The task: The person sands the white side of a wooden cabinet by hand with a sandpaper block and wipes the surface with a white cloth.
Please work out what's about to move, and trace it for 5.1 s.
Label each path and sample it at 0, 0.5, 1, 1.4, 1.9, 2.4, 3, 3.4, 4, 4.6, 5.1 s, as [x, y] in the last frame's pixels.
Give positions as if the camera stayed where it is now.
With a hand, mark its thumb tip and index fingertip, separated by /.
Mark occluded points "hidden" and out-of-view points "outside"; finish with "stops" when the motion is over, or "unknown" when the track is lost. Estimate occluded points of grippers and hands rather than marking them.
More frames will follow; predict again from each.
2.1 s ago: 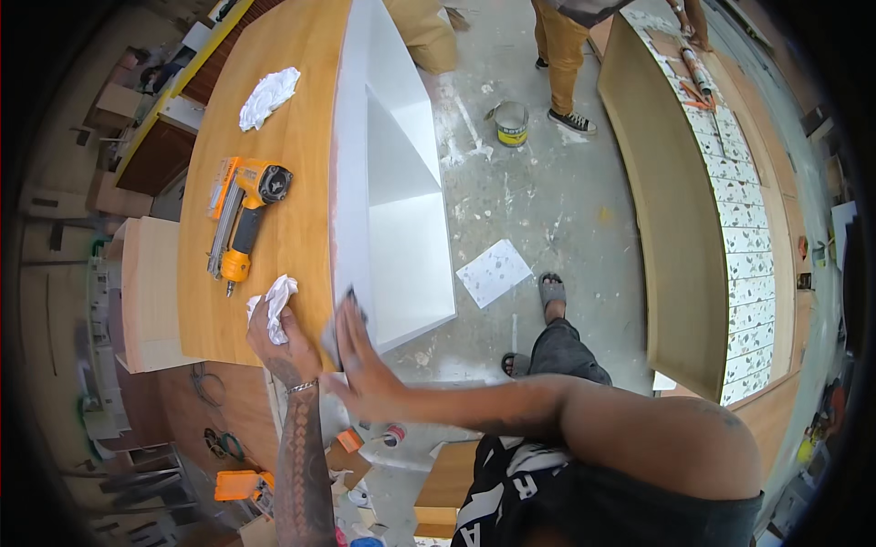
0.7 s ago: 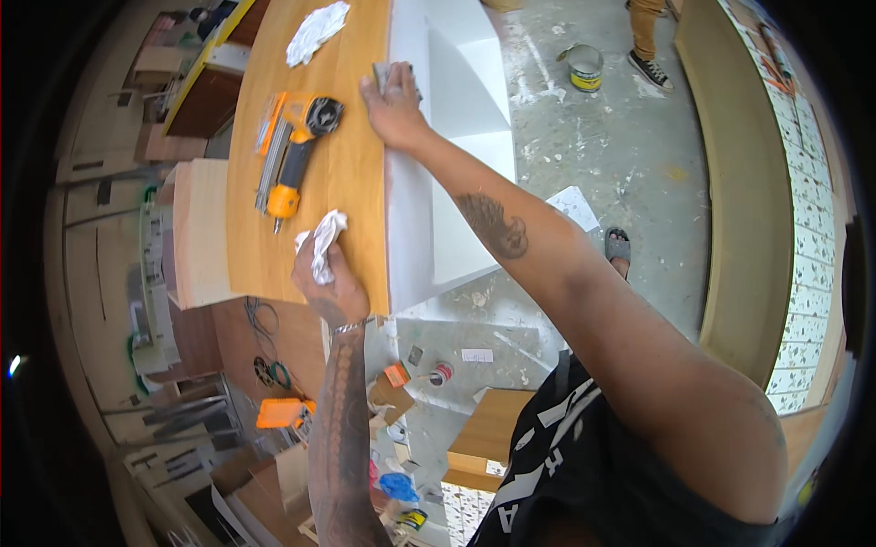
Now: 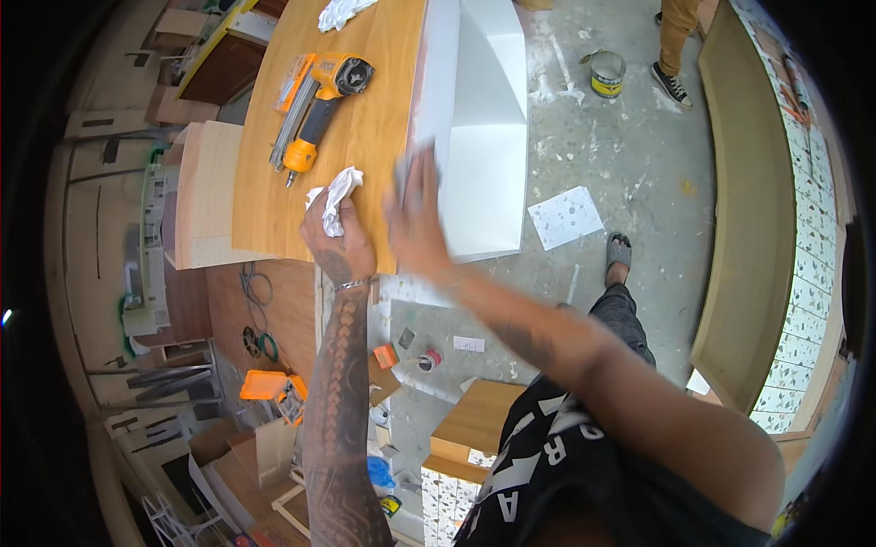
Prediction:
dark grey sandpaper block: [412, 167] [424, 206] [424, 159] [440, 94] [447, 119] [436, 117] [443, 91] [421, 218] [448, 103] [437, 109] [432, 100]
left hand: [345, 202]/[331, 192] [341, 203]/[328, 191] [330, 212]/[321, 202] [338, 204]/[324, 195] [347, 194]/[334, 184] [341, 204]/[329, 192] [343, 200]/[333, 188] [338, 208]/[329, 195] [350, 197]/[341, 184] [340, 202]/[329, 192] [342, 203]/[330, 191]
right hand: [385, 198]/[422, 154] [394, 235]/[431, 194] [397, 181]/[425, 149] [427, 93]/[450, 87] [411, 133]/[446, 106] [411, 123]/[445, 105] [431, 85]/[452, 81] [393, 233]/[428, 191] [433, 101]/[458, 92] [413, 115]/[441, 102] [404, 88]/[435, 83]

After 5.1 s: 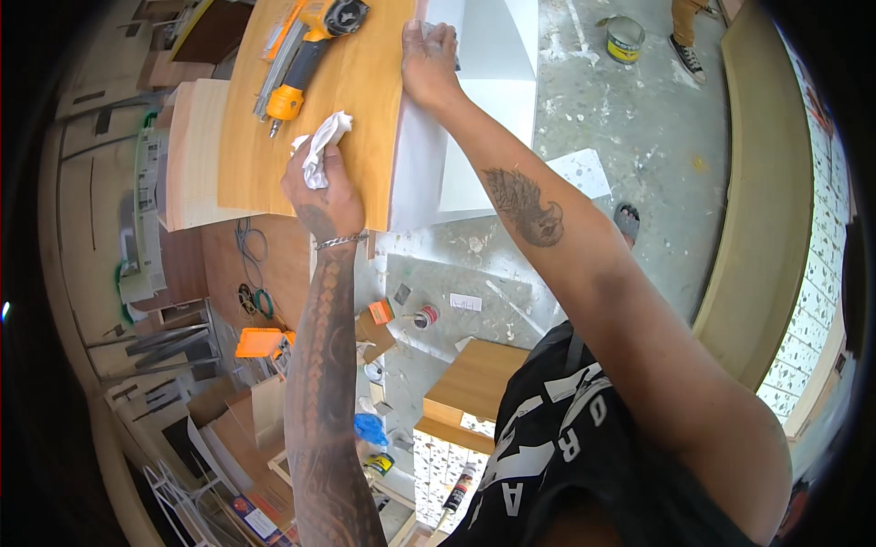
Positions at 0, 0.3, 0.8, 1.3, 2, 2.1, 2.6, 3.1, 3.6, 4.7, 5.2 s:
dark grey sandpaper block: [437, 42] [400, 203] [398, 207] [404, 136] [431, 60] outside outside [416, 17] [427, 61] outside [415, 61]
crumpled white cloth: [322, 146] [323, 152] [316, 157] [316, 164] [321, 165] [325, 155] [323, 173] [321, 175] [322, 166] [325, 155] [322, 165]
left hand: [331, 151]/[318, 138] [330, 155]/[315, 145] [321, 166]/[315, 152] [323, 172]/[312, 153] [330, 171]/[320, 158] [334, 161]/[325, 149] [330, 173]/[320, 168] [325, 176]/[319, 172] [330, 168]/[318, 161] [334, 159]/[323, 147] [332, 170]/[319, 158]
right hand: [406, 28]/[441, 26] [353, 243]/[400, 176] [351, 272]/[394, 198] [351, 193]/[402, 113] [392, 90]/[433, 49] outside outside [367, 55]/[420, 2] [416, 97]/[417, 53] outside [384, 111]/[408, 60]

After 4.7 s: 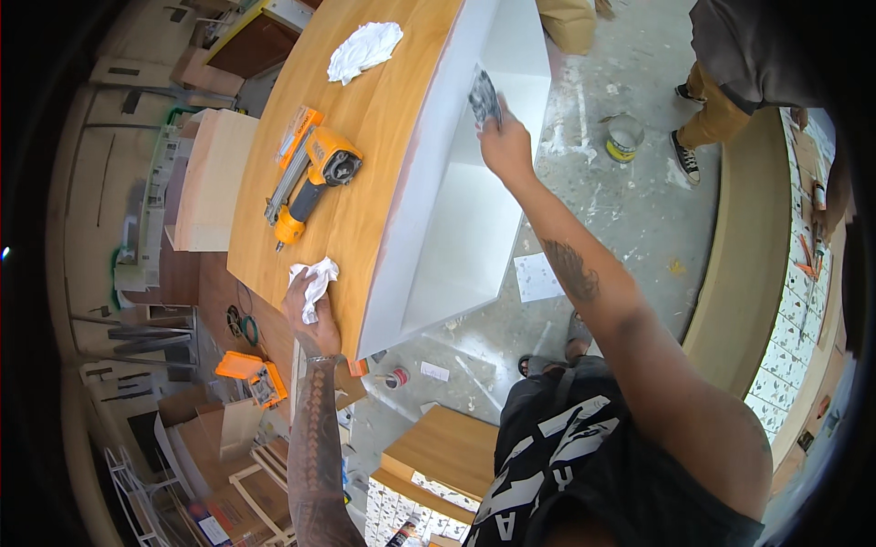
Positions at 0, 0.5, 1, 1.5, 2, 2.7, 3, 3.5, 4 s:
dark grey sandpaper block: [485, 100] [392, 218] [414, 163] [413, 158] [421, 138] [368, 297] [424, 123] [432, 112] [432, 106]
right hand: [483, 114]/[499, 97] [362, 262]/[386, 217] [384, 192]/[414, 158] [387, 182]/[418, 156] [394, 156]/[427, 131] [351, 310]/[377, 272] [397, 141]/[430, 119] [401, 135]/[432, 112] [405, 122]/[436, 102]

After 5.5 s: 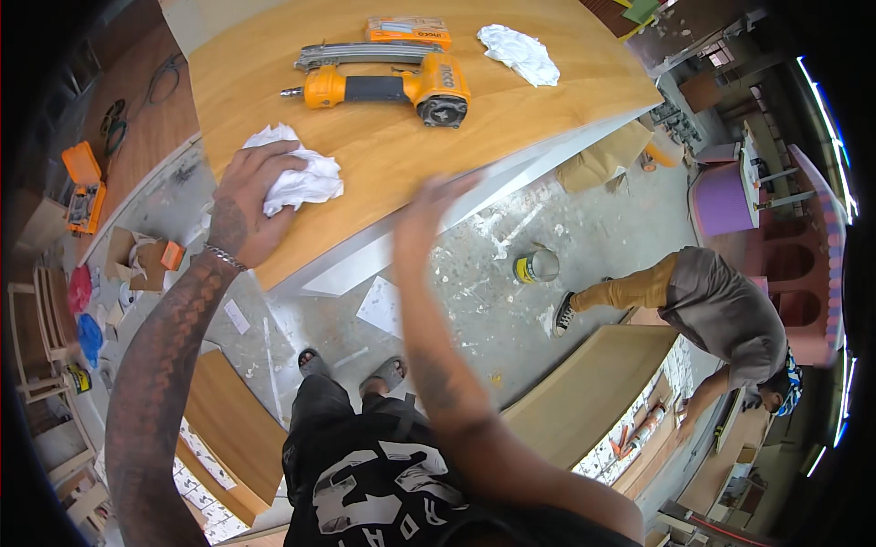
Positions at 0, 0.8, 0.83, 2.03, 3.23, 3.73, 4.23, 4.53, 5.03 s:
dark grey sandpaper block: hidden hidden hidden [419, 214] [361, 244] [291, 276] [320, 240] [497, 183] [498, 174]
crumpled white cloth: [301, 175] [312, 170] [310, 171] [334, 163] [333, 156] [313, 151] [301, 155] [326, 164] [305, 163]
left hand: [286, 203]/[299, 165] [313, 197]/[313, 164] [315, 197]/[315, 163] [324, 180]/[329, 153] [320, 169]/[323, 149] [308, 167]/[312, 141] [308, 170]/[319, 153] [313, 175]/[323, 149] [294, 175]/[312, 150]
right hand: [432, 175]/[477, 176] [397, 203]/[445, 198] [369, 219]/[423, 211] [358, 222]/[404, 211] [299, 262]/[347, 244] [243, 286]/[300, 260] [279, 248]/[338, 230] [443, 173]/[481, 176] [465, 166]/[496, 168]

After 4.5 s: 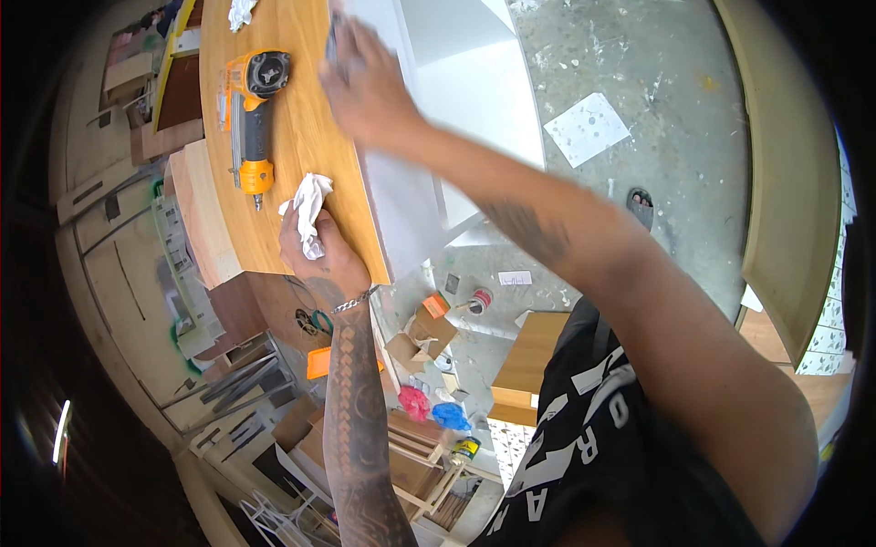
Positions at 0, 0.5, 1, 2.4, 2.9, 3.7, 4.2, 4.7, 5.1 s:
dark grey sandpaper block: [341, 38] [335, 36] [334, 104] [327, 98] [329, 36] [355, 146] [401, 214] [403, 217] [362, 60]
crumpled white cloth: [309, 209] [308, 227] [305, 242] [306, 245] [309, 237] [307, 240] stops
left hand: [316, 223]/[296, 211] [316, 237]/[297, 220] [318, 246]/[295, 230] [319, 248]/[299, 232] [321, 243]/[300, 226] [315, 243]/[296, 229] [311, 250]/[292, 234] [312, 252]/[294, 236] [316, 246]/[298, 228]
right hand: [320, 102]/[337, 54] [315, 78]/[332, 36] [327, 151]/[334, 98] [324, 144]/[331, 85] [310, 77]/[332, 31] [344, 189]/[352, 123] [390, 252]/[390, 193] [389, 237]/[399, 180] [355, 90]/[372, 51]

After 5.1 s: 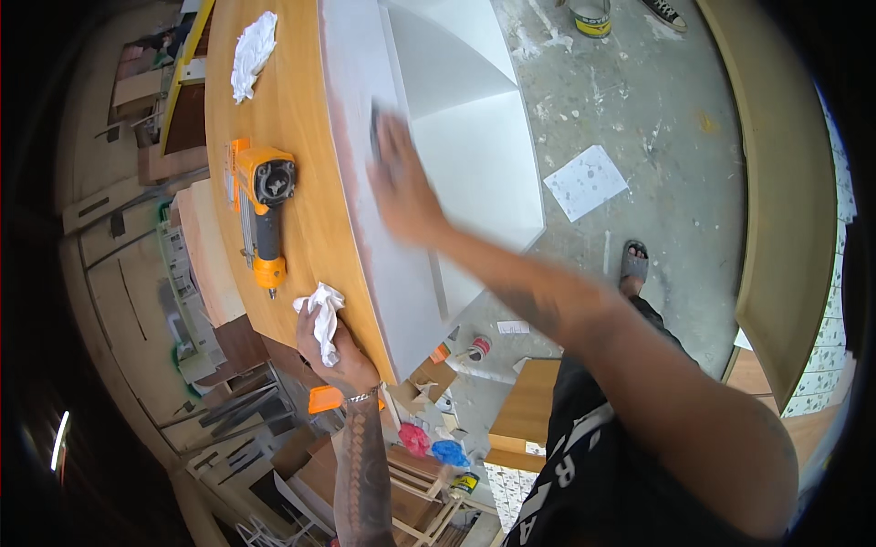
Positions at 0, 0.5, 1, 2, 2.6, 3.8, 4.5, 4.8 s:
dark grey sandpaper block: [383, 131] [384, 91] [396, 115] [411, 317] [424, 312] [406, 304] [451, 302] [455, 294]
crumpled white cloth: [324, 317] [325, 312] [323, 304] [325, 288] [321, 293] [320, 288] stops
left hand: [336, 321]/[318, 303] [337, 316]/[318, 299] [335, 310]/[316, 293] [335, 295]/[316, 286] stops
right hand: [375, 167]/[393, 120] [375, 125]/[395, 88] [385, 162]/[406, 121] [407, 344]/[420, 294] [441, 341]/[438, 297] [416, 344]/[421, 299] [437, 338]/[442, 297] [438, 332]/[444, 291]

